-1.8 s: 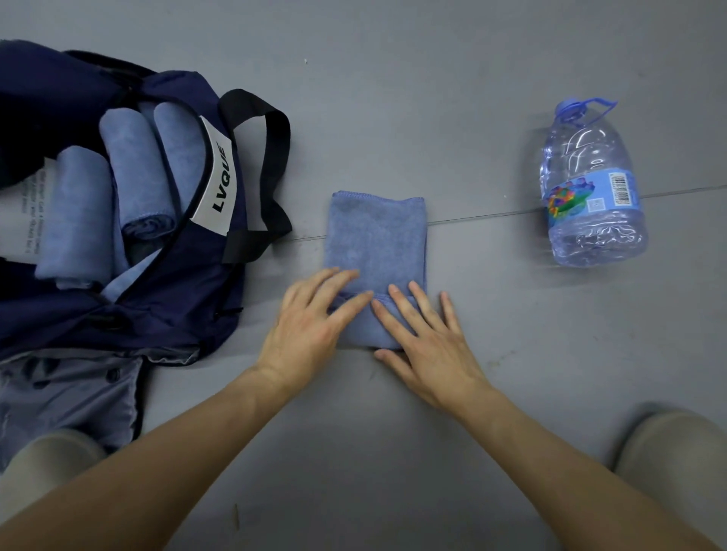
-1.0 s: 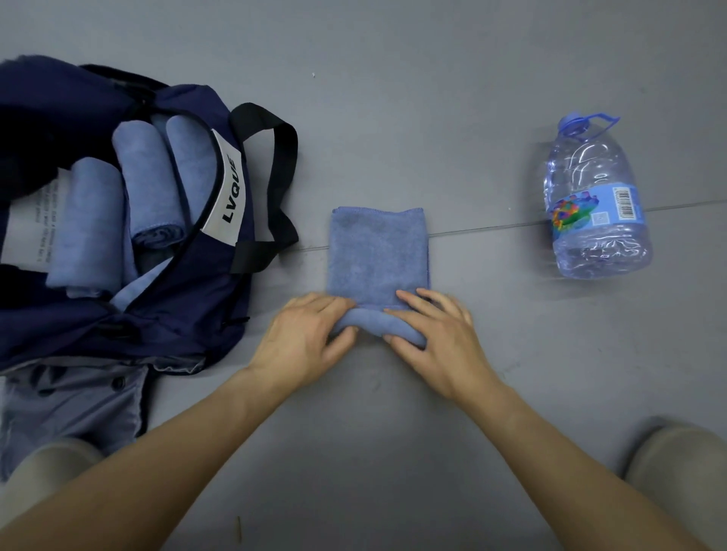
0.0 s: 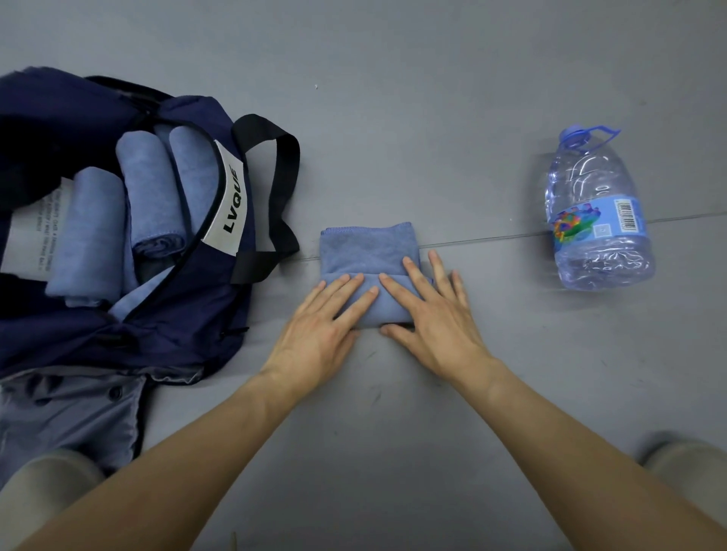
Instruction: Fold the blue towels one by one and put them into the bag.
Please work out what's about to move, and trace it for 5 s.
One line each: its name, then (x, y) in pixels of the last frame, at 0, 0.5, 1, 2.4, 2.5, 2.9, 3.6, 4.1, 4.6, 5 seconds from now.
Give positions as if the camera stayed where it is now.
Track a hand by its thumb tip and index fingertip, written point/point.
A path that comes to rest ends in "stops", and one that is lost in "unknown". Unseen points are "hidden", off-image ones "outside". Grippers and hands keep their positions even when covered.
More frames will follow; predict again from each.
blue towel: (369, 276) (366, 293) (357, 303) (60, 145) (79, 181) (150, 238) (162, 229) (163, 228) (171, 239) (176, 244)
navy duffel bag: (125, 236) (125, 236) (125, 236) (125, 236) (125, 236) (125, 236) (115, 242) (131, 245) (142, 247) (149, 252)
left hand: (351, 329)/(366, 286) (351, 317)/(359, 275) (341, 304)/(343, 272) (47, 115)/(35, 46) (73, 168)/(56, 110) (121, 243)/(169, 197) (159, 237)/(144, 178) (183, 253)/(146, 174) (186, 280)/(164, 205) (184, 288)/(168, 211)
right hand: (381, 323)/(386, 270) (379, 321)/(384, 285) (381, 310)/(359, 276) (110, 216)/(126, 159) (138, 227)/(147, 175) (189, 253)/(201, 258) (189, 272)/(169, 250) (197, 264)/(190, 257) (209, 253)/(200, 260) (184, 267)/(182, 233)

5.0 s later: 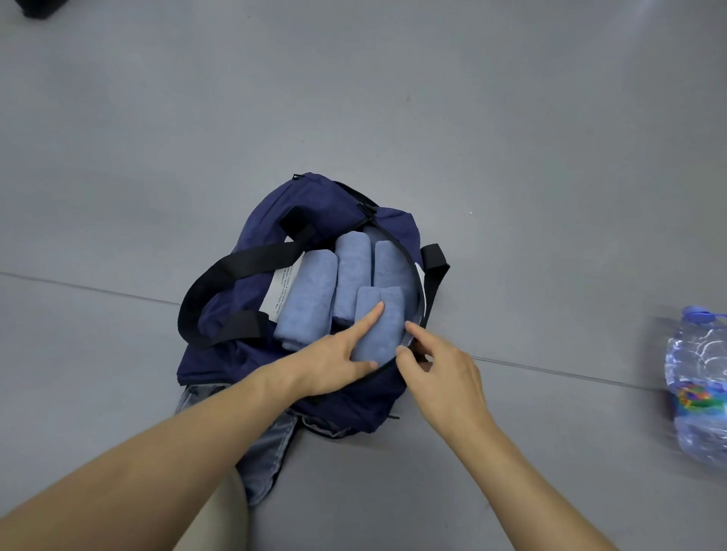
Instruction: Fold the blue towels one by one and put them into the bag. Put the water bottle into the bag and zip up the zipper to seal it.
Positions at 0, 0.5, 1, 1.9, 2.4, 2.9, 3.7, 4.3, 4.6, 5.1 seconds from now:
clear plastic water bottle: (701, 389) (701, 389) (701, 389) (701, 389) (700, 383) (616, 383) (344, 471) (571, 441) (680, 431) outside
navy duffel bag: (307, 304) (303, 300) (303, 300) (303, 300) (303, 300) (303, 300) (303, 300) (303, 300) (301, 299) (370, 322)
left hand: (376, 359)/(381, 298) (385, 342)/(399, 282) unknown
right hand: (403, 351)/(398, 322) (524, 385)/(506, 354) unknown

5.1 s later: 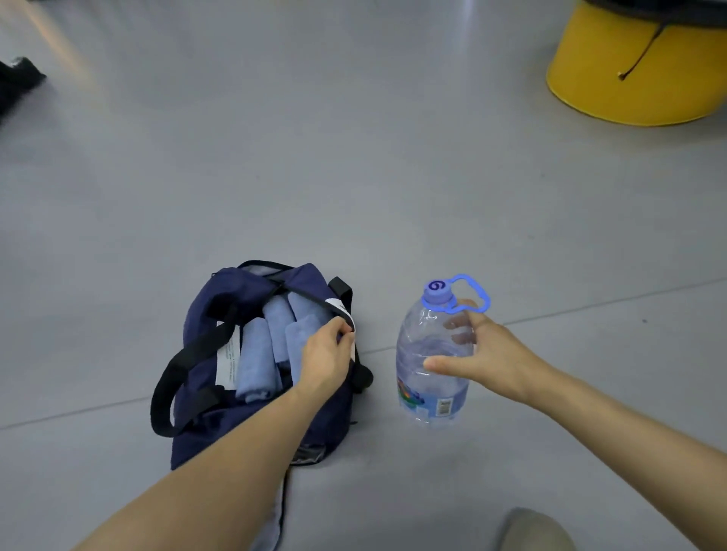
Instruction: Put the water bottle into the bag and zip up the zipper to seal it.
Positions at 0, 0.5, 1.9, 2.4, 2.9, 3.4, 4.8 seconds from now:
clear plastic water bottle: (434, 356) (526, 408) (298, 444) (310, 422) (280, 459) (302, 463) outside
navy duffel bag: (264, 361) (363, 353) (356, 332) (347, 329) (345, 332) (335, 329) (321, 326)
left hand: (345, 335)/(348, 345) (414, 400)/(412, 388) (344, 372)/(331, 377) (324, 379)/(318, 382) (335, 388)/(322, 394) (318, 377)/(304, 386) (315, 368)/(313, 326)
right hand: (426, 364)/(437, 313) (480, 397)/(482, 337) (315, 446)/(348, 396) (311, 412)/(343, 386) (297, 417)/(315, 399) (316, 409)/(337, 401) (370, 408)/(366, 387)

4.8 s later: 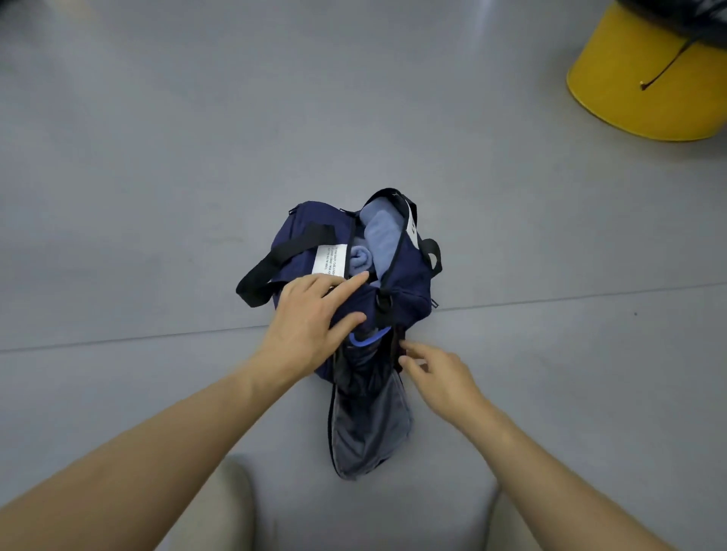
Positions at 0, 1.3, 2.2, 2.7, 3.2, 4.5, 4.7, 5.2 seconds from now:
navy duffel bag: (354, 278) (358, 338) (363, 382) (364, 359) (360, 359) (356, 332) (355, 334) (356, 341)
left hand: (360, 312)/(360, 272) (274, 332)/(282, 351) (336, 266)/(332, 230) (364, 276)/(366, 261) (350, 274)/(353, 278) (354, 251)/(366, 247) (351, 252)/(363, 247) (346, 248)/(357, 248)
right hand: (402, 357)/(396, 340) (424, 347)/(447, 360) (398, 294)/(392, 254) (374, 269)/(362, 253) (370, 275)/(368, 288) (358, 246)/(359, 255) (359, 251)/(352, 252) (361, 252)/(353, 251)

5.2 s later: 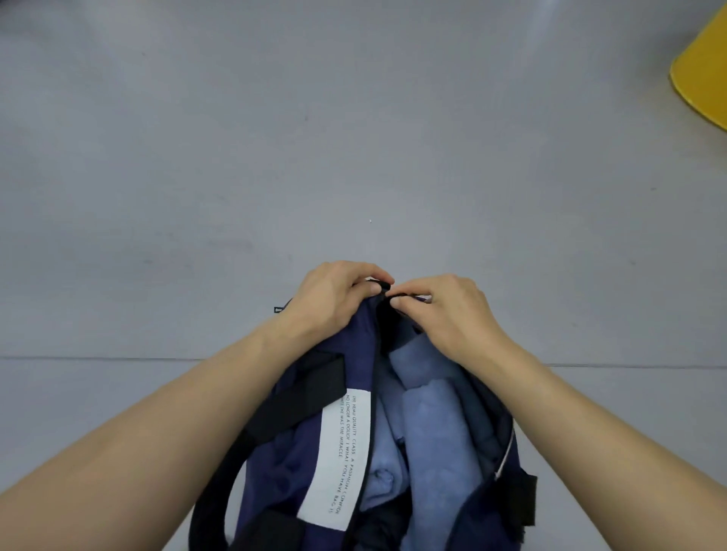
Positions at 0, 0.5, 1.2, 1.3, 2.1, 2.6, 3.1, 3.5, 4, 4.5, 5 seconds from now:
navy duffel bag: (375, 426) (372, 421) (367, 435) (372, 443) (369, 500) (363, 476) (375, 444) (394, 436) (384, 436) (381, 439) (401, 463)
left hand: (374, 284)/(390, 283) (348, 268)/(364, 262) (354, 283)/(356, 259) (357, 310)/(364, 282) (383, 443)/(435, 435) (370, 361)/(393, 362) (373, 429)/(392, 401) outside/(412, 511) outside/(390, 496) outside/(372, 499) outside
right hand: (395, 295)/(384, 290) (384, 317)/(372, 316) (398, 401)/(387, 397) (410, 402)/(399, 396) (449, 479)/(435, 472) outside (528, 544)/(513, 491) outside outside outside/(488, 521) outside/(485, 532)

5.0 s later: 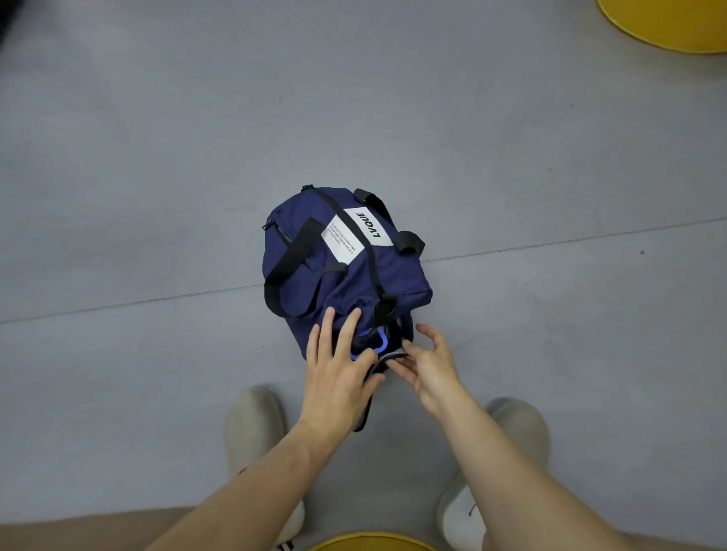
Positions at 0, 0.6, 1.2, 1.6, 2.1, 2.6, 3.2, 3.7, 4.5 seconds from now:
left hand: (380, 377)/(367, 366) (371, 363)/(366, 363) (373, 363)/(368, 363) (372, 367)/(368, 364) (374, 368)/(363, 345) (357, 345)/(352, 337) (359, 334)/(361, 310) (354, 329)/(359, 311) (365, 366)/(370, 347)
right hand: (404, 344)/(413, 326) (417, 353)/(410, 347) (409, 352)/(404, 354) (413, 337)/(409, 343) (405, 342)/(406, 351) (405, 340)/(407, 353) (405, 340)/(406, 352) (391, 342)/(384, 351) (399, 352)/(401, 366)

